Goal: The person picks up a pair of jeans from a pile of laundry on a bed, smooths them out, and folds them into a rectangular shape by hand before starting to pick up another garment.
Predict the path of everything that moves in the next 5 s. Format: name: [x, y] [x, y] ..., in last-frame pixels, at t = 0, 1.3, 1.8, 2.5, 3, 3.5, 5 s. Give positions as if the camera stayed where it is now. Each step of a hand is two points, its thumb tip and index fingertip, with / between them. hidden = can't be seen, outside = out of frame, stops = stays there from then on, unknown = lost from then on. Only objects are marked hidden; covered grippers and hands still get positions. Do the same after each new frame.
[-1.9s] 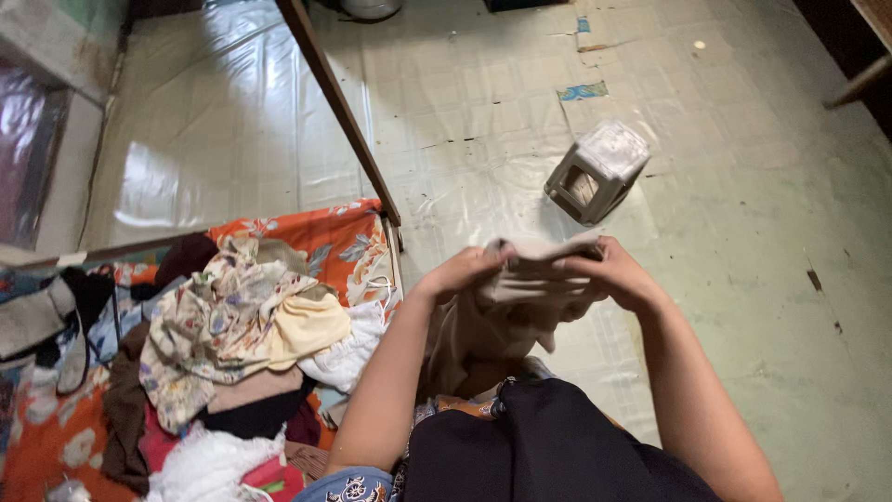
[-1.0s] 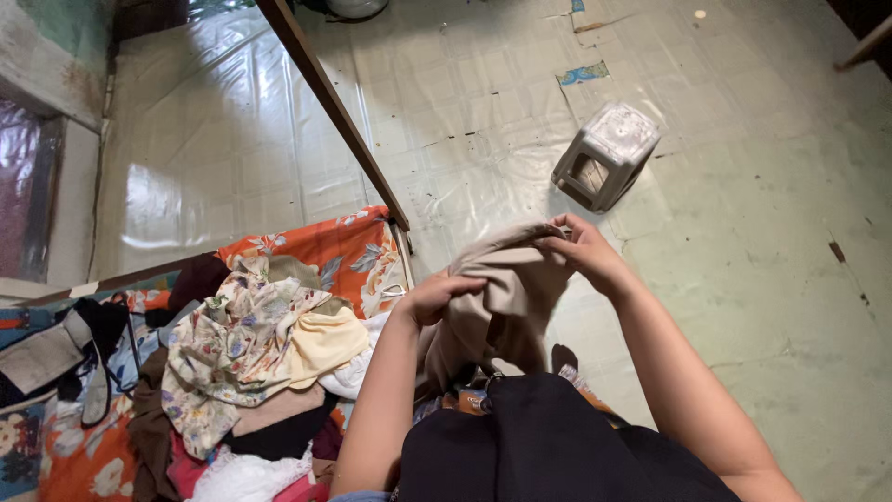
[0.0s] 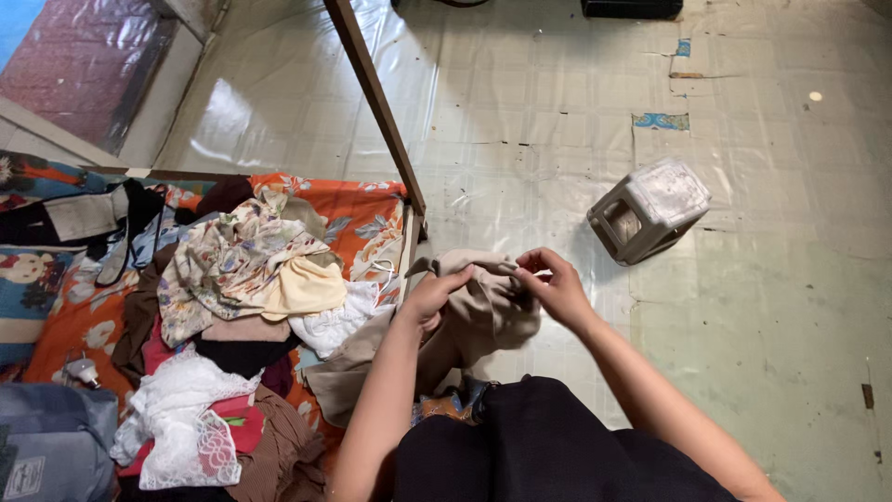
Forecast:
beige garment: [477, 307] [460, 313] [457, 312] [465, 317] [469, 317] [467, 303] [505, 310]
left hand: [473, 272]/[484, 274] [461, 279]/[473, 282] [466, 282]/[470, 284] [480, 291]/[485, 290] [475, 291]/[485, 297] [451, 281]/[463, 283] [489, 322]/[479, 287]
right hand: [517, 275]/[518, 275] [487, 323]/[493, 292] [485, 312]/[486, 287] [495, 333]/[486, 302] [496, 326]/[496, 300] [533, 281]/[526, 272] [565, 256]/[555, 245]

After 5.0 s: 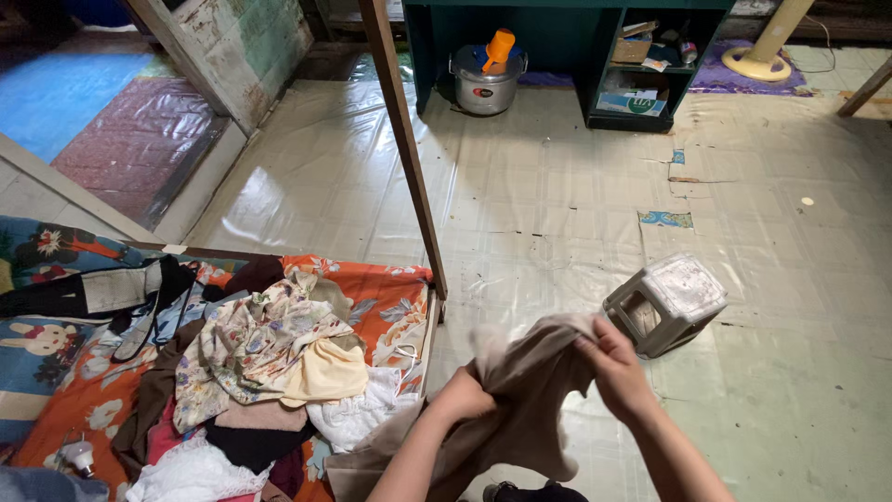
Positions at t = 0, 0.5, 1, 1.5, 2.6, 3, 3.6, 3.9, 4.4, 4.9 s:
beige garment: [523, 393] [542, 369] [496, 371] [493, 374] [487, 349] [484, 378] [506, 380] [521, 386] [489, 406] [482, 392]
left hand: [505, 406]/[494, 369] [483, 377]/[486, 370] [518, 353]/[520, 346] [493, 336]/[482, 326] [499, 358]/[503, 338] [492, 358]/[493, 362] [516, 388]/[512, 355] [526, 397]/[518, 351] [512, 380]/[484, 346] [482, 371]/[484, 376]
right hand: [581, 340]/[570, 329] [647, 308]/[641, 299] [518, 389]/[526, 336] [558, 350]/[554, 348] [512, 397]/[494, 391] [498, 433]/[492, 382] [530, 375]/[523, 365] [535, 370]/[531, 372] [513, 391]/[510, 387] [516, 386]/[515, 384]

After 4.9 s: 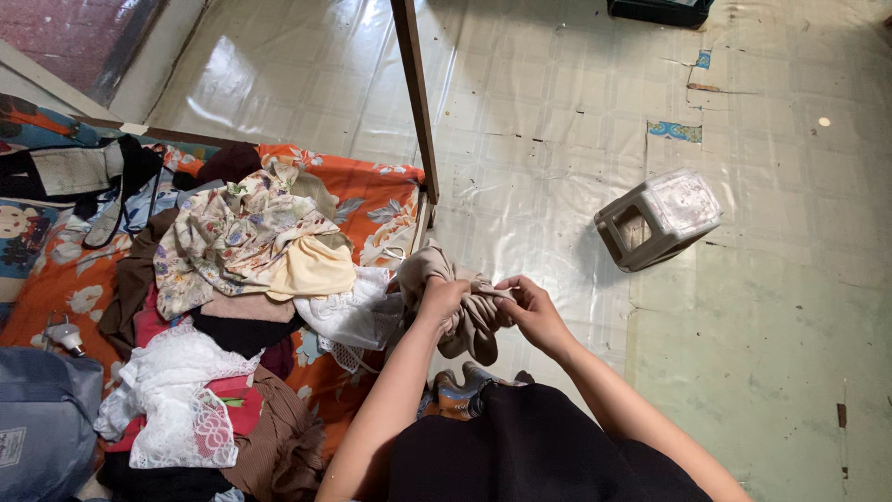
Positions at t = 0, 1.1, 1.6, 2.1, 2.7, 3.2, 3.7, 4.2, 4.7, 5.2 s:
beige garment: [467, 304] [485, 314] [492, 307] [490, 319] [489, 323] [493, 311] [485, 313] [481, 306] [460, 280] [482, 279]
left hand: [467, 284]/[469, 288] [494, 299]/[489, 306] [495, 315]/[486, 306] [494, 309]/[493, 306] [488, 308]/[489, 311] [486, 313]/[485, 293] [483, 311]/[494, 288] [473, 297]/[458, 262] [412, 275]/[405, 258] [478, 275]/[462, 261]
right hand: [502, 300]/[501, 297] [500, 320]/[497, 301] [506, 307]/[507, 300] [504, 306]/[496, 308] [516, 306]/[513, 300] [506, 310]/[500, 303] [504, 299]/[492, 300] [524, 304]/[517, 296] [620, 267]/[607, 254] [575, 262]/[564, 264]

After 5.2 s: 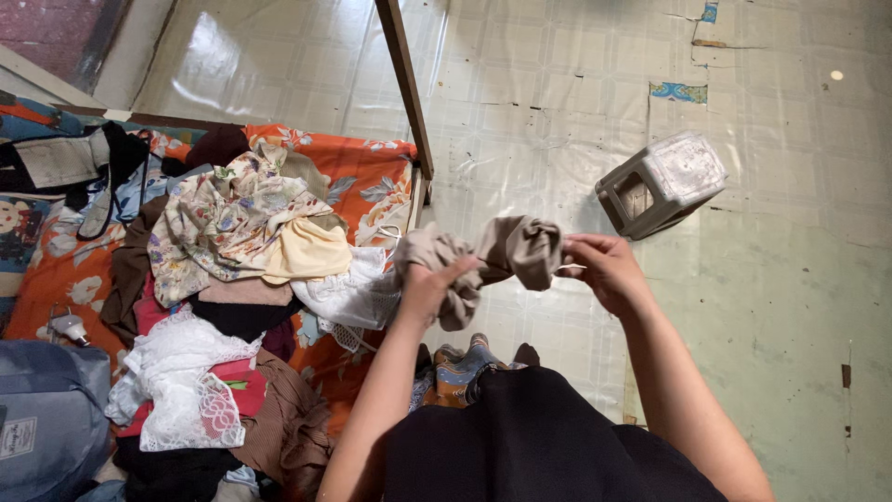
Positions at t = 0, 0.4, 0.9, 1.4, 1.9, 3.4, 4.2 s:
beige garment: [477, 259] [492, 276] [491, 274] [501, 284] [456, 264] [560, 259] [575, 283]
left hand: [472, 256]/[456, 242] [495, 275]/[475, 233] [499, 279]/[479, 227] [449, 243]/[445, 222] [454, 231]/[483, 229] [367, 252]/[366, 248] [504, 307]/[498, 274]
right hand: [573, 239]/[561, 242] [537, 259]/[527, 257] [536, 266]/[533, 248] [608, 226]/[614, 217] [488, 311]/[490, 252] [702, 201]/[681, 188] [646, 254]/[628, 258]

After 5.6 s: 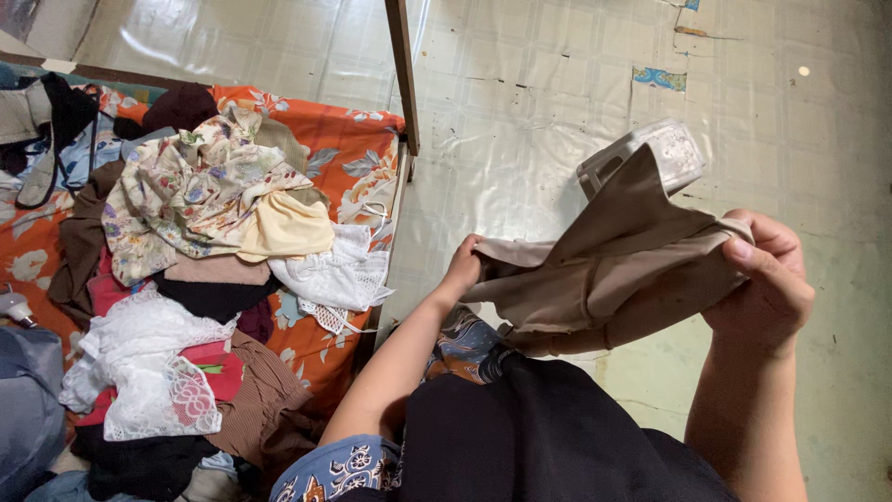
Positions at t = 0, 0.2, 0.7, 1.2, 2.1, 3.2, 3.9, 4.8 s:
beige garment: [613, 272] [625, 253] [655, 245] [562, 255] [500, 242] [532, 262] [570, 375] [559, 215]
left hand: [481, 254]/[489, 244] [475, 248]/[485, 235] [468, 277]/[462, 276] [457, 235]/[463, 242] [490, 264]/[483, 186] [477, 224]/[457, 212] [533, 482]/[556, 469] [515, 282]/[482, 245]
right hand: [742, 243]/[725, 261] [768, 229]/[745, 226] [848, 212]/[827, 191] [672, 212]/[655, 199] [570, 219]/[552, 221] [564, 264]/[551, 245] [757, 487]/[737, 497] [607, 166]/[604, 155]

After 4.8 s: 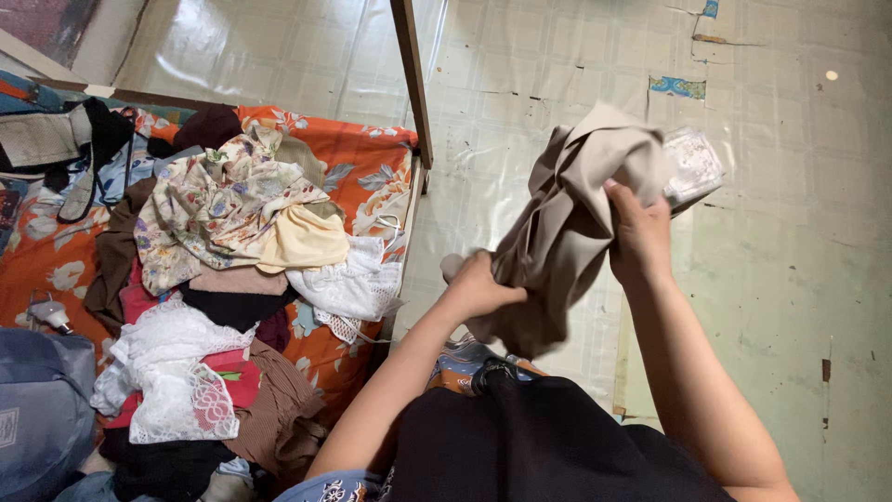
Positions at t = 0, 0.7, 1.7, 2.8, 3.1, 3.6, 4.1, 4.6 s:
beige garment: [564, 230] [500, 243] [495, 262] [498, 254] [554, 244] [656, 225] [685, 193] [701, 148]
left hand: [522, 296]/[488, 259] [486, 231]/[488, 220] [432, 224]/[445, 218] [461, 243]/[474, 223] [535, 226]/[556, 205] [624, 199]/[652, 204] [588, 130]/[609, 139] [561, 97]/[581, 101]
right hand: [611, 183]/[608, 171] [524, 297]/[528, 218] [531, 260]/[526, 257] [530, 269]/[528, 230] [554, 291]/[571, 217] [654, 258]/[676, 224] [685, 207]/[727, 189] [706, 156]/[744, 137]

